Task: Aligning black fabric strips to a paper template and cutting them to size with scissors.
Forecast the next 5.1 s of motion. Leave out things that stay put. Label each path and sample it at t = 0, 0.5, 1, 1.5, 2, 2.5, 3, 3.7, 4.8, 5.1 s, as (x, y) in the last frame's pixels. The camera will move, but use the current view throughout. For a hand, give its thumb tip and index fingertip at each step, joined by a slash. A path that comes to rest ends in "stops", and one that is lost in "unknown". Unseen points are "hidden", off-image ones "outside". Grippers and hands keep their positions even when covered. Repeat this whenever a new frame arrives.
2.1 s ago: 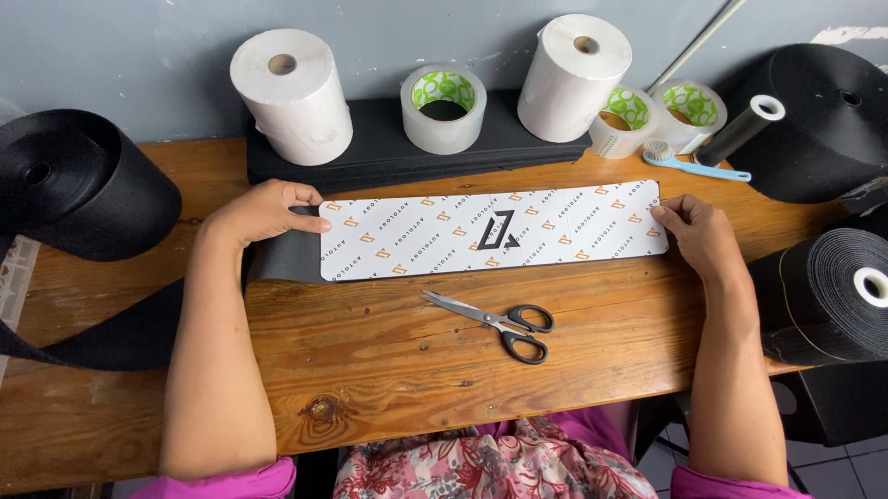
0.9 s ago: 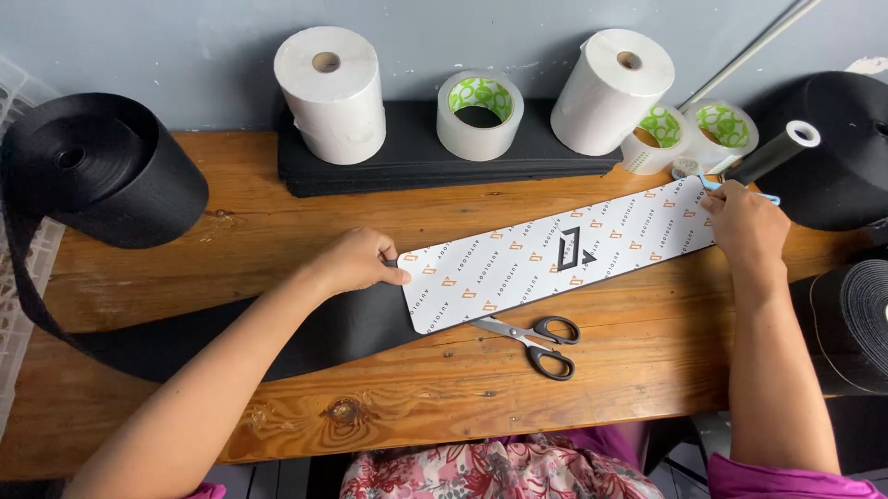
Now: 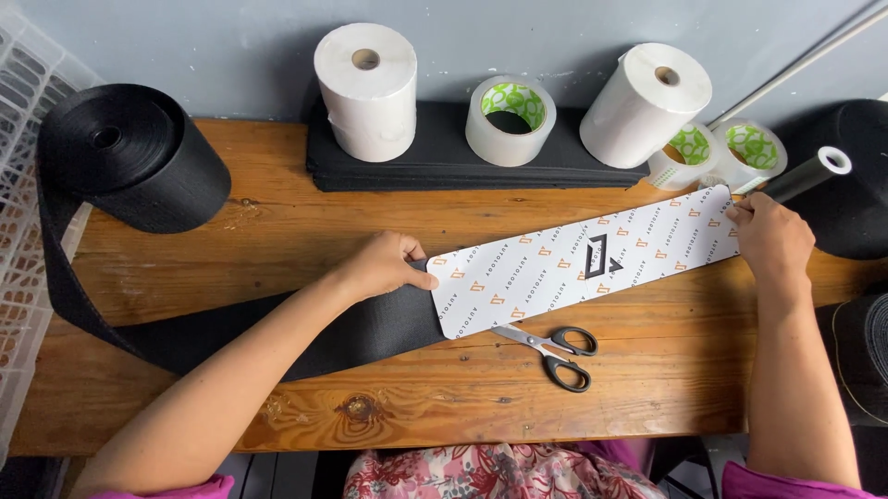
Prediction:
white printed paper template: (591, 259) (605, 264) (620, 273) (645, 274) (646, 274) (649, 275) (652, 273) (691, 274) stops
long black fabric strip: (354, 333) (366, 330) (382, 323) (405, 308) (408, 308) (409, 309) (411, 308) (322, 293) stops
left hand: (435, 288)/(422, 274) (451, 289)/(434, 273) (464, 288)/(449, 271) (488, 277)/(475, 258) (485, 275)/(485, 264) (485, 276)/(484, 265) (487, 274)/(485, 261) (524, 273)/(521, 264) (527, 272)/(518, 269) (531, 275)/(522, 270)
right hand: (731, 209)/(739, 211) (744, 215)/(754, 225) (764, 233)/(776, 237) (810, 243)/(815, 242) (813, 241)/(814, 241) (782, 221)/(796, 210) (512, 324)/(512, 278) (542, 333)/(541, 284) (547, 328)/(541, 285) (550, 329)/(541, 285)

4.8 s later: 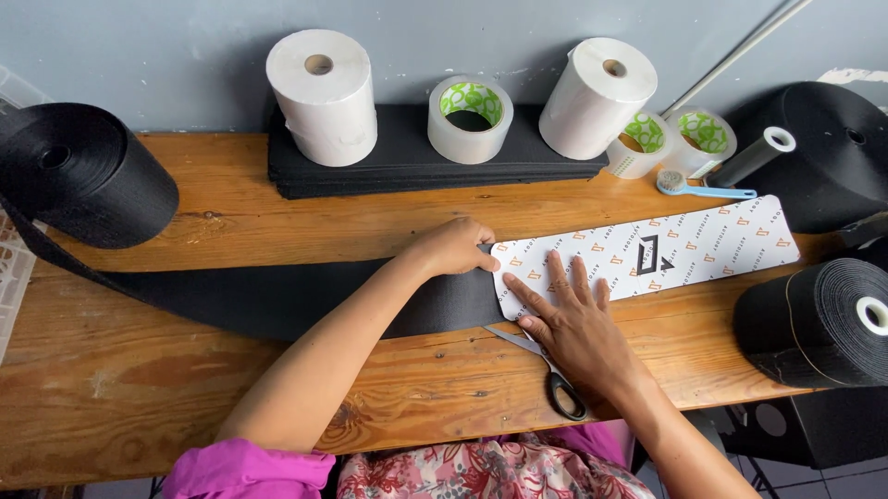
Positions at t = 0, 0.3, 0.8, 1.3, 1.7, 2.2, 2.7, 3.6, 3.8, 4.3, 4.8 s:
long black fabric strip: (291, 299) (292, 299) (292, 299) (290, 300) (290, 299) (289, 298) (290, 297) (290, 301) (290, 300) (272, 299) (263, 301)
black-handled scissors: (544, 358) (544, 358) (553, 359) (573, 379) (583, 382) (585, 421) (578, 414) (538, 385) (554, 412) (542, 365) (519, 366)
right hand: (513, 319)/(506, 277) (516, 319)/(506, 278) (556, 382)/(572, 354) (599, 411)/(599, 373) (614, 403)/(614, 374) (613, 452)/(590, 459) (610, 435)/(582, 460) (566, 401)/(541, 446) (580, 442)/(560, 461) (563, 399)/(579, 371) (502, 329)/(496, 241)

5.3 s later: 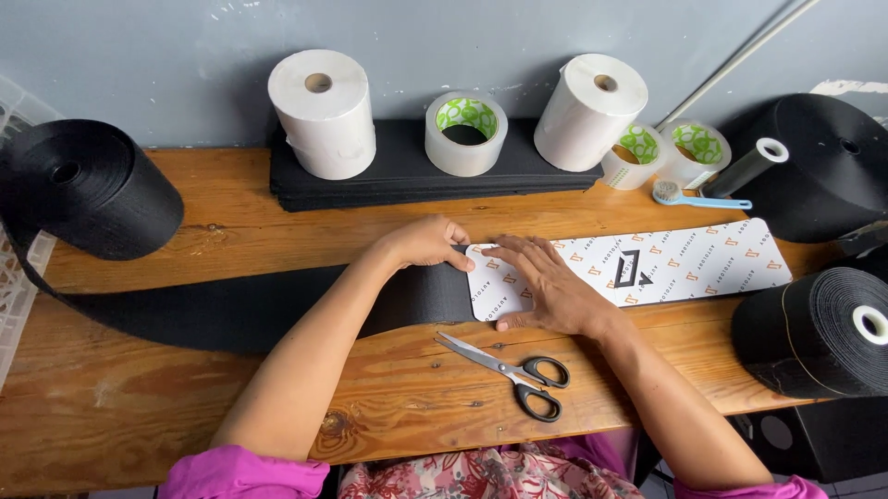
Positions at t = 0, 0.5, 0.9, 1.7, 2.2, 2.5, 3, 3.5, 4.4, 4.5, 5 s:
white printed paper template: (626, 269) (626, 267) (627, 270) (578, 272) (580, 270) (565, 268) (542, 266) (538, 267) (536, 262) stops
long black fabric strip: (264, 309) (266, 310) (265, 306) (255, 314) (281, 275) (270, 278) (259, 283) (260, 283) (258, 281) (258, 279) (261, 274)
left hand: (470, 267)/(471, 259) (470, 267)/(470, 260) (468, 270)/(464, 247) (408, 269)/(409, 237) (476, 319)/(455, 257) (455, 316)/(440, 254) (431, 315)/(422, 253) stops
right hand: (492, 334)/(486, 252) (500, 285)/(499, 246) (500, 287)/(498, 247) (447, 284)/(447, 245) (464, 271)/(459, 229) (452, 276)/(444, 234) (522, 244)/(522, 202) (537, 247)/(539, 212) (683, 234)/(682, 232) (680, 236)/(679, 237) (680, 236)/(679, 244)

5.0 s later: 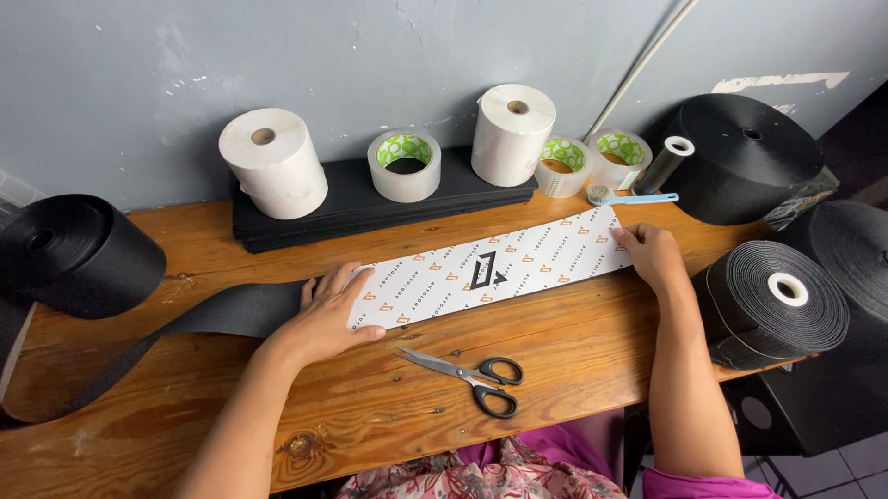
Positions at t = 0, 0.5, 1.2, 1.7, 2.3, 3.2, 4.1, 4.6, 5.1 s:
white printed paper template: (483, 270) (482, 271) (463, 273) stops
long black fabric strip: (226, 310) (225, 308) (207, 298) stops
left hand: (388, 329)/(372, 271) (382, 333)/(371, 271) (356, 334)/(348, 268) stops
right hand: (618, 231)/(620, 239) (621, 231)/(619, 238) (606, 244)/(603, 251) stops

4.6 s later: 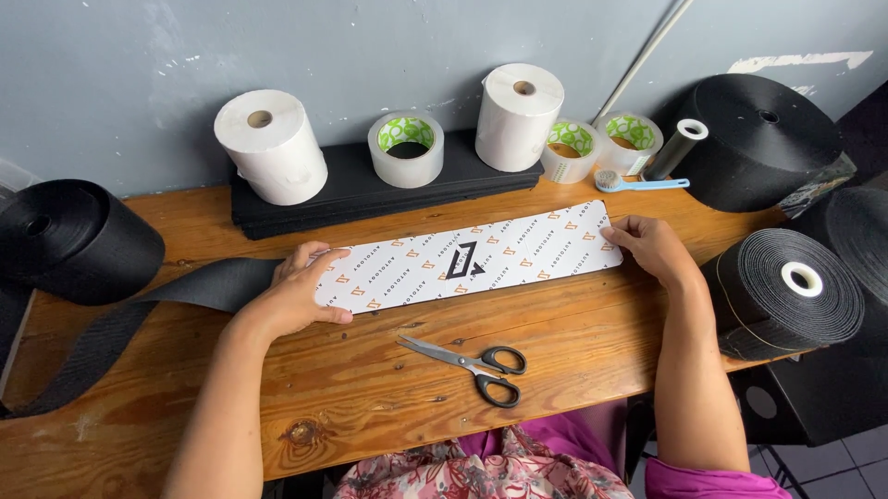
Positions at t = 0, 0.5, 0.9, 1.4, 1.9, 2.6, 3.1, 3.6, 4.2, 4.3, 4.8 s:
long black fabric strip: (208, 284) (210, 282) (209, 283) (210, 282) (204, 277) (213, 273) (220, 263) (219, 258) (209, 266) stops
right hand: (606, 232)/(605, 235) (609, 232)/(607, 238) (612, 233)/(609, 239) (611, 234)/(609, 241) (610, 226)/(609, 234) (604, 209)/(608, 225) (602, 213)/(603, 229) (604, 212)/(607, 229) (603, 219)/(602, 232) stops

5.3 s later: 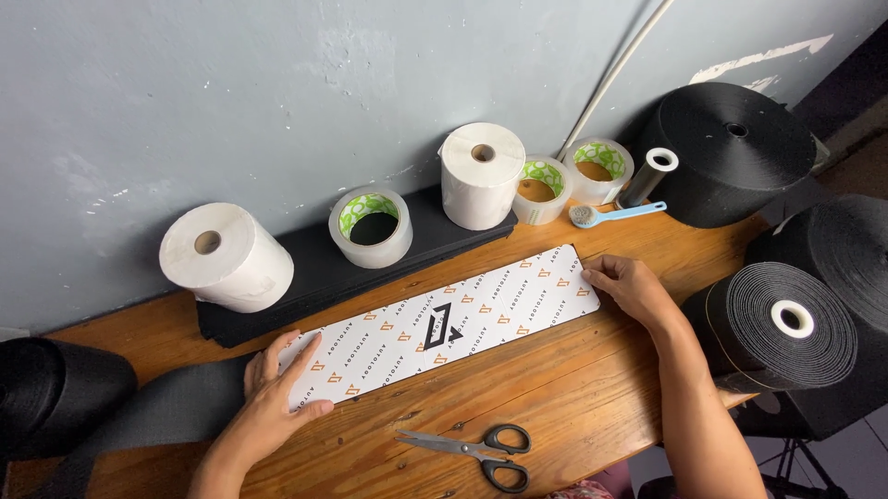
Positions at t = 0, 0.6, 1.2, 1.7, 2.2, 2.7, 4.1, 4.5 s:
right hand: (584, 273)/(585, 283) (585, 272)/(584, 282) (584, 273)/(590, 285) (588, 272)/(588, 285) (589, 271)/(597, 290) (585, 273)/(588, 288) (595, 267)/(614, 290) (588, 275)/(593, 292)

